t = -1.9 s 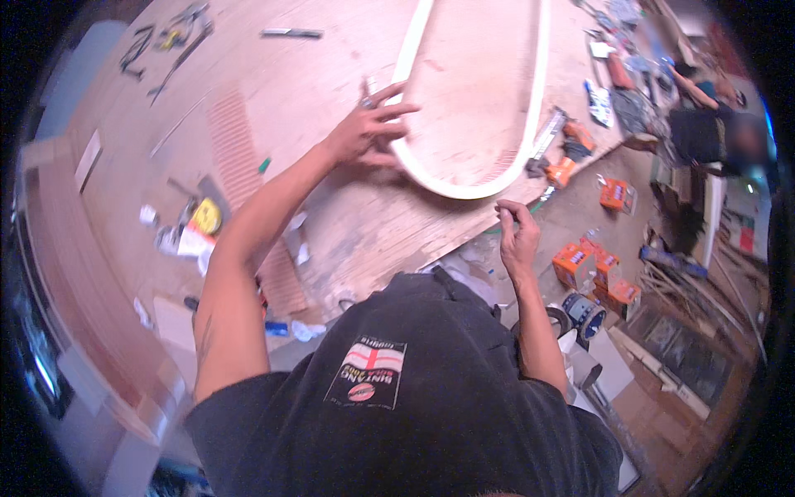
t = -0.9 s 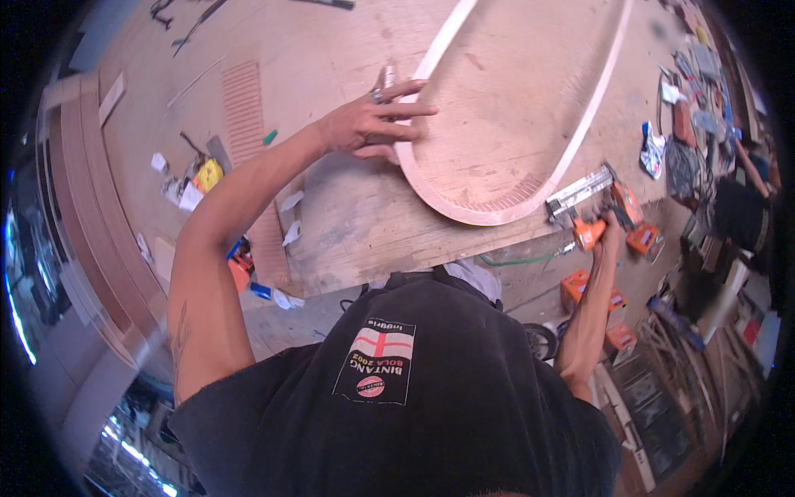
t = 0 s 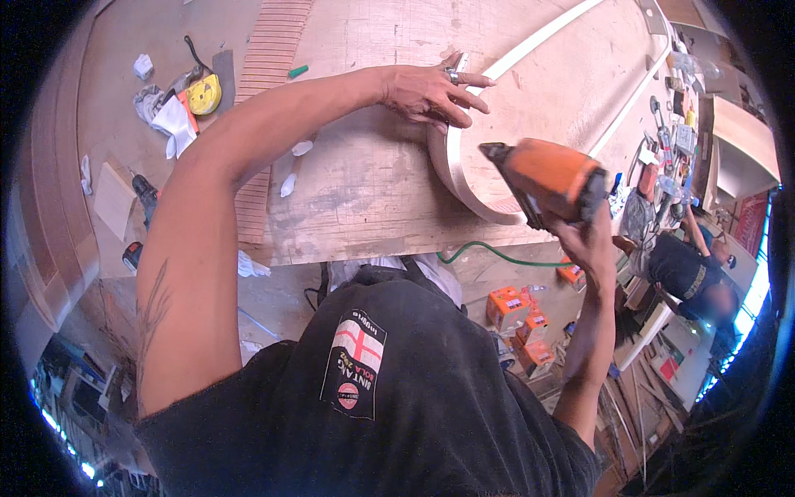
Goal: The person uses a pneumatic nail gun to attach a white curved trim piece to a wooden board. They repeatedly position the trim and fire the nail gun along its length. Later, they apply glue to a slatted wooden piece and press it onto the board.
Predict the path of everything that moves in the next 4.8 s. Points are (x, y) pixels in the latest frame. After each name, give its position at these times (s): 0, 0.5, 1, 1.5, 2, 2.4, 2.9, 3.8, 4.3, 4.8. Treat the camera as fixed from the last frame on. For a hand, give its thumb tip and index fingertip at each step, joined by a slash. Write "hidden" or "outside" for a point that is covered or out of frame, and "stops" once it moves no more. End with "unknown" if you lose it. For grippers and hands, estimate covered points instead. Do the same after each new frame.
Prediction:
orange pneumatic nail gun: (549, 181) (513, 169) (507, 165) (505, 164) (499, 169) (500, 175) (579, 218) (508, 299) (458, 232) (452, 209)
white curved wooden frame: (547, 106) (553, 96) (550, 99) (549, 100) (549, 98) (549, 98) (554, 101) (525, 131) (523, 133) (527, 127)
green coiled air hose: (497, 253) (493, 242) (489, 233) (491, 231) (489, 230) (486, 227) (467, 273) (374, 325) (310, 280) (298, 264)
right hand: (545, 213)/(563, 172) (522, 204)/(532, 150) (516, 199)/(524, 144) (513, 197)/(521, 142) (514, 204)/(517, 148) (513, 207)/(517, 152) (563, 238)/(580, 218) (521, 288)/(517, 269) (480, 221)/(487, 210) (484, 200)/(479, 194)

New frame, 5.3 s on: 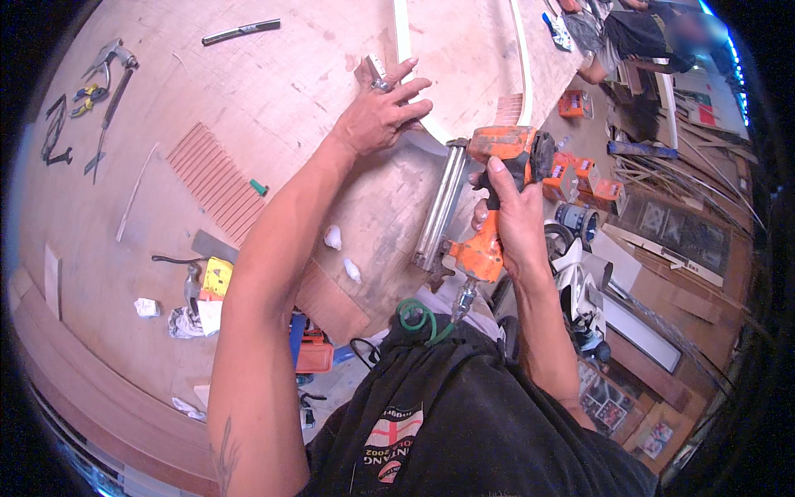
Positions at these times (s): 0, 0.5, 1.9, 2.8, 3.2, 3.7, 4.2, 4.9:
orange pneumatic nail gun: (487, 193) (488, 192) (477, 188) (529, 210) (588, 283) (581, 301) (586, 299) (598, 244)
white curved wooden frame: (462, 65) hidden (464, 61) (450, 46) (439, 31) outside outside outside
green coiled air hose: (419, 319) (415, 316) (411, 315) (430, 320) (443, 314) (477, 309) (494, 293) (503, 246)
right hand: (496, 157)/(485, 154) (501, 155)/(490, 150) (489, 152)/(481, 143) (537, 186)/(534, 170) (612, 271)/(608, 263) (599, 297)/(599, 293) (600, 295)/(601, 292) (616, 237)/(615, 237)

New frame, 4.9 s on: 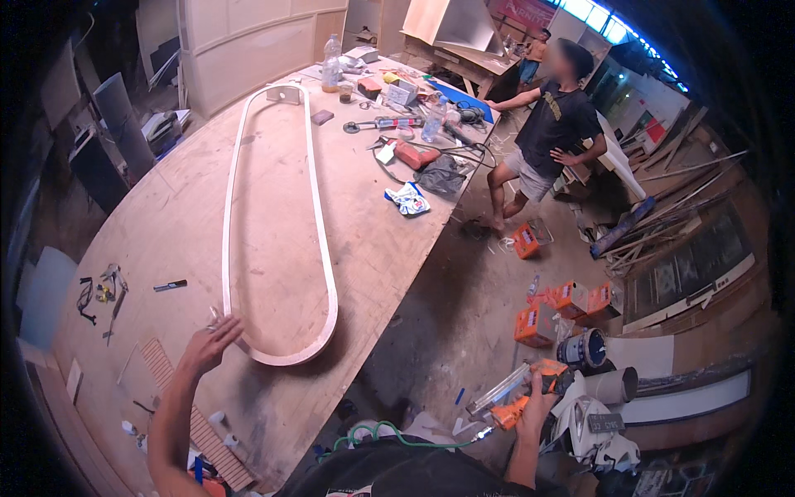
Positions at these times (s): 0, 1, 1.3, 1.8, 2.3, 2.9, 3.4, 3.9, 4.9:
orange pneumatic nail gun: (519, 393) (435, 276) (444, 287) (452, 350) (454, 356) (487, 272) (478, 225) (338, 293) (261, 318)
white curved wooden frame: (276, 217) (269, 238) (269, 238) (269, 238) (269, 238) (269, 238) (269, 238) (269, 238) (291, 247)
green coiled air hose: (385, 431) (389, 406) (385, 433) outside outside (401, 468) (401, 420) (323, 416) (272, 402)
left hand: (227, 338)/(238, 329) (452, 331)/(449, 331) (448, 350)/(444, 344) (470, 400)/(461, 403) (474, 406)/(462, 409) (397, 367)/(405, 376) (281, 386)/(270, 388) (226, 318)/(213, 304) (244, 330)/(238, 303)
right hand: (539, 374)/(546, 371) (430, 281)/(428, 277) (437, 293)/(435, 290) (451, 354)/(449, 353) (456, 360)/(453, 355) (487, 272)/(486, 277) (484, 239)/(480, 220) (340, 308)/(331, 284) (260, 332)/(259, 315)

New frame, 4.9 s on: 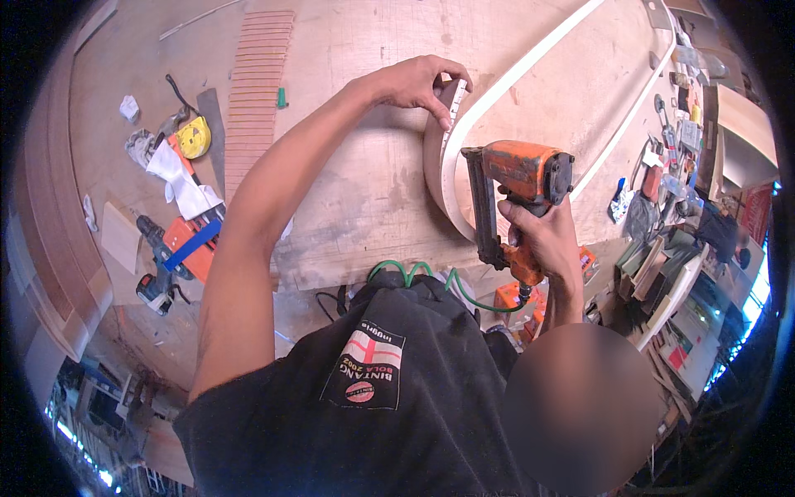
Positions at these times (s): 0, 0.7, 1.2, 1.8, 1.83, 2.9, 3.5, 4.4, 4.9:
orange pneumatic nail gun: (517, 193) (519, 188) (520, 191) (522, 192) (523, 191) (514, 189) (507, 188) (505, 199) (503, 204)
left hand: (447, 131)/(467, 93) (446, 129)/(479, 97) (456, 131)/(518, 69) (456, 134)/(507, 108) stops
right hand: (504, 207)/(511, 176) (504, 202)/(510, 175) (503, 205)/(511, 180) (506, 208)/(517, 182) (507, 207)/(517, 182) (499, 214)/(506, 184) (501, 221)/(500, 205) (496, 231)/(497, 214) (491, 241)/(494, 222)

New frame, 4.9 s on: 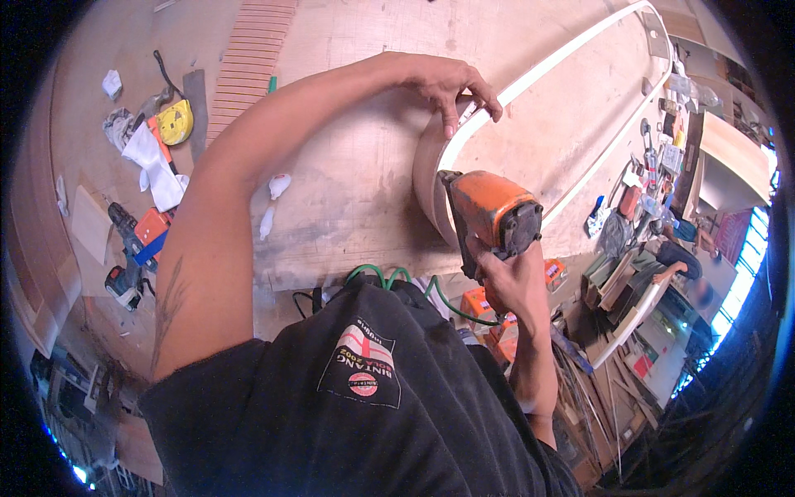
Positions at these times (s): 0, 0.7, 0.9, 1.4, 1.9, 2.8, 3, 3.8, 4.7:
orange pneumatic nail gun: (491, 217) (494, 232) (536, 269) (546, 315) (562, 322) (595, 262) (594, 222) (558, 177) (529, 171)
white curved wooden frame: (551, 118) (557, 124) (555, 128) (557, 140) (564, 133) (569, 140) (560, 134) (549, 127) (548, 130)
green coiled air hose: (407, 277) (405, 281) (398, 286) (408, 303) (429, 333) (445, 295) (451, 294) (431, 282) (421, 279)
left hand: (447, 142)/(496, 120) (444, 139)/(495, 119) (441, 138)/(497, 114) (460, 137)/(491, 90) (444, 124)/(433, 90) (456, 177)/(435, 130) (465, 163)/(458, 103) (458, 167)/(478, 110) (457, 171)/(482, 111)
right hand: (477, 254)/(480, 234) (479, 259)/(489, 233) (517, 283)/(534, 263) (538, 318)/(548, 303) (557, 326)/(561, 315) (586, 266)/(591, 250) (584, 234)/(590, 211) (546, 201)/(547, 174) (521, 204)/(522, 177)

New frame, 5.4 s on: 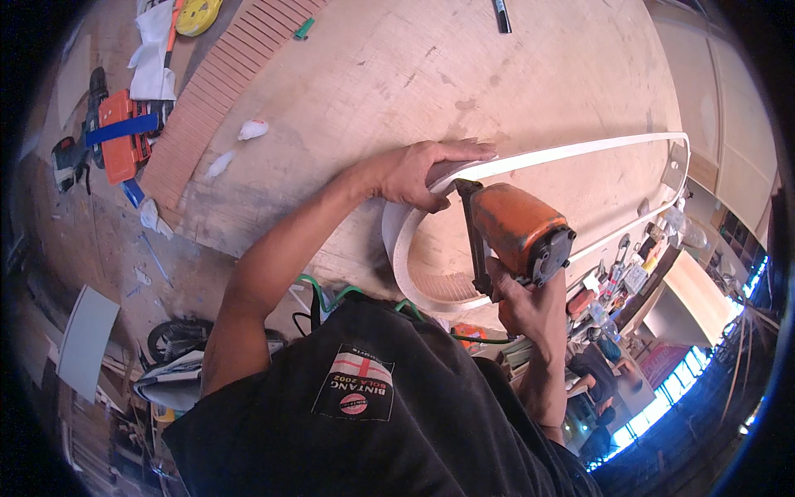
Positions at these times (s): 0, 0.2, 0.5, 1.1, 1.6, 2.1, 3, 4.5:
orange pneumatic nail gun: (512, 236) (509, 238) (510, 235) (504, 245) (497, 243) (503, 241) (544, 263) (520, 237)
left hand: (439, 204)/(494, 156) (439, 206)/(494, 156) (440, 206)/(494, 156) (450, 171)/(489, 156) (448, 153)/(488, 159) (447, 156)/(487, 159) (448, 203)/(486, 153) (432, 197)/(485, 158)
right hand: (492, 269)/(501, 245) (490, 275)/(497, 250) (488, 270)/(497, 248) (483, 277)/(494, 254) (479, 274)/(488, 259) (483, 272)/(491, 258) (519, 284)/(536, 256) (498, 265)/(508, 242)

